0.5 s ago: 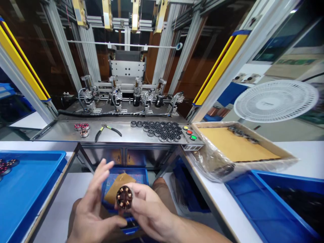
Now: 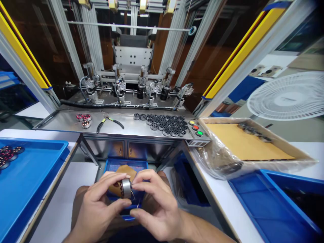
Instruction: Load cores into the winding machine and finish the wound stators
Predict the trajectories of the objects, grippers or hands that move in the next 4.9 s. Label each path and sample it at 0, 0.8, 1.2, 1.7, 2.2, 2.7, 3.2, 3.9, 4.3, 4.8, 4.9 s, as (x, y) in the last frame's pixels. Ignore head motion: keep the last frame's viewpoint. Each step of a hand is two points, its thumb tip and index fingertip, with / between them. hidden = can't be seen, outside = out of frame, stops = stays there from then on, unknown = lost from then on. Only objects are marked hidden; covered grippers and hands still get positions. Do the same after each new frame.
copper-wound stator: (126, 189) (130, 201) (120, 200) (91, 188) (89, 189) (94, 189) (106, 187) (107, 187) (107, 190) stops
green and black cutting pliers: (108, 122) (108, 122) (108, 122) (108, 122) (116, 122) (134, 201) (130, 214) (130, 210) (130, 214) stops
left hand: (127, 198)/(126, 178) (120, 205)/(130, 192) (116, 205)/(124, 192) (91, 196)/(88, 182) (91, 195)/(87, 179) (95, 196)/(92, 179) (107, 193)/(104, 178) (107, 194)/(104, 178) (103, 193)/(104, 187) (105, 197)/(105, 191) (105, 197)/(106, 191)
right hand: (132, 210)/(131, 189) (135, 200)/(142, 198) (124, 213)/(128, 207) (96, 130)/(106, 115) (111, 125)/(115, 123) (136, 221)/(130, 204) outside/(120, 200) (135, 225)/(120, 196) (141, 230)/(123, 197) (135, 229)/(117, 200) (136, 227)/(118, 200)

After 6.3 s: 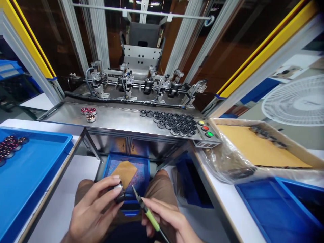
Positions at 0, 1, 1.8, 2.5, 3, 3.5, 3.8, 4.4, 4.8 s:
copper-wound stator: (119, 194) (118, 194) (117, 192) (89, 193) (90, 183) (32, 189) outside outside hidden
green and black cutting pliers: (148, 212) (141, 219) (145, 205) hidden hidden (121, 117) (117, 119) (118, 120) (116, 118)
left hand: (115, 198)/(121, 190) (109, 202)/(105, 220) (107, 200)/(115, 191) (79, 199)/(86, 168) (83, 187)/(86, 166) (40, 190)/(32, 176) (0, 173)/outside outside (74, 122)/(73, 118)
right hand: outside/(139, 200) outside/(129, 209) (149, 239)/(138, 194) unknown

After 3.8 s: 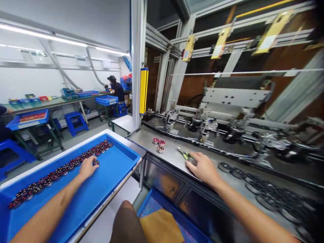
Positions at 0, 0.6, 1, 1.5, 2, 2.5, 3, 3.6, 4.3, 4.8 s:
copper-wound stator: (95, 163) (93, 156) hidden hidden hidden hidden hidden hidden hidden hidden
copper-wound stator: (160, 148) (160, 148) (160, 148) (157, 146) (162, 185) (177, 236) (180, 241) outside (191, 241) outside
left hand: (101, 158)/(100, 156) (100, 155)/(98, 151) (149, 144)/(148, 140) (163, 144)/(160, 140) (166, 192)/(157, 172) outside/(171, 217) (171, 242)/(182, 222) outside/(190, 230) outside/(199, 227) outside
right hand: (187, 160)/(186, 154) (187, 160)/(187, 157) (185, 158)/(187, 154) (184, 158)/(185, 154) (187, 162)/(187, 154) outside outside outside outside outside

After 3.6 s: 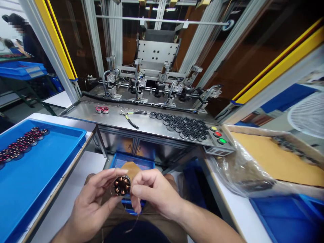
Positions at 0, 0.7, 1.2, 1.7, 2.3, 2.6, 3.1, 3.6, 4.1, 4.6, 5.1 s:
copper-wound stator: (122, 185) (124, 176) (127, 186) (124, 189) (122, 188) (119, 186) (120, 184) (120, 187) (120, 188) (125, 197) (128, 190)
left hand: (117, 194)/(113, 172) (130, 186)/(127, 165) (127, 191)/(127, 177) (125, 192)/(127, 178) (123, 192)/(124, 180) (121, 189)/(120, 176) (123, 188)/(122, 174) (123, 190)/(124, 177) (121, 190)/(122, 178) (128, 207)/(131, 183) (136, 199)/(129, 177)
right hand: (135, 187)/(134, 194) (132, 193)/(138, 200) (136, 186)/(140, 192) (131, 189)/(135, 189) (129, 188)/(133, 181) (132, 173)/(133, 178) (131, 186)/(134, 187) (137, 185)/(135, 184) (133, 196)/(128, 200) (129, 221)/(128, 203) (143, 201)/(139, 196)

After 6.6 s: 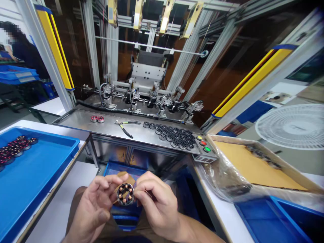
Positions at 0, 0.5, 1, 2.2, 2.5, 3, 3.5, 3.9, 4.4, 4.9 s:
copper-wound stator: (126, 194) (126, 195) (129, 200) (127, 197) (127, 196) (123, 195) (123, 206) (123, 204) (129, 188) (134, 188)
left hand: (105, 211)/(110, 188) (122, 209)/(126, 193) (126, 206)/(125, 191) (123, 207)/(132, 193) (123, 206)/(132, 192) (125, 212)/(124, 191) (116, 204)/(136, 214) (110, 203)/(117, 184) (119, 197)/(112, 178) (134, 199)/(135, 178)
right hand: (138, 190)/(136, 199) (139, 193)/(136, 202) (134, 187)/(133, 201) (142, 211)/(145, 185) (135, 217)/(134, 193) (137, 197)/(131, 200) (136, 203)/(133, 209) (137, 194)/(135, 203) (142, 182)/(143, 189) (148, 185)/(147, 191)

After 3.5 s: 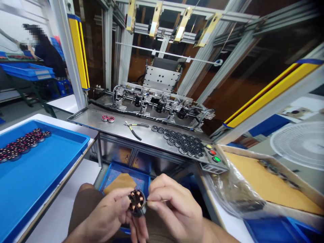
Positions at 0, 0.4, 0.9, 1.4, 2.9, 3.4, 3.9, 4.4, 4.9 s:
copper-wound stator: (137, 202) (138, 201) (143, 186) (147, 187) (130, 181) (136, 187) (142, 191) (141, 188) (145, 195)
left hand: (131, 200)/(148, 212) (126, 198)/(131, 181) (132, 194)/(125, 175) (146, 198)/(147, 178) (134, 200)/(125, 185) (139, 206)/(130, 195) (139, 202)/(138, 181) (140, 200)/(140, 179) (134, 200)/(144, 187)
right hand: (151, 201)/(148, 206) (152, 193)/(149, 201) (157, 182)/(157, 189) (162, 185)/(161, 191) (135, 198)/(134, 207) (151, 187)/(132, 194) (146, 200)/(147, 182) (153, 188)/(153, 196) (154, 203)/(156, 203)

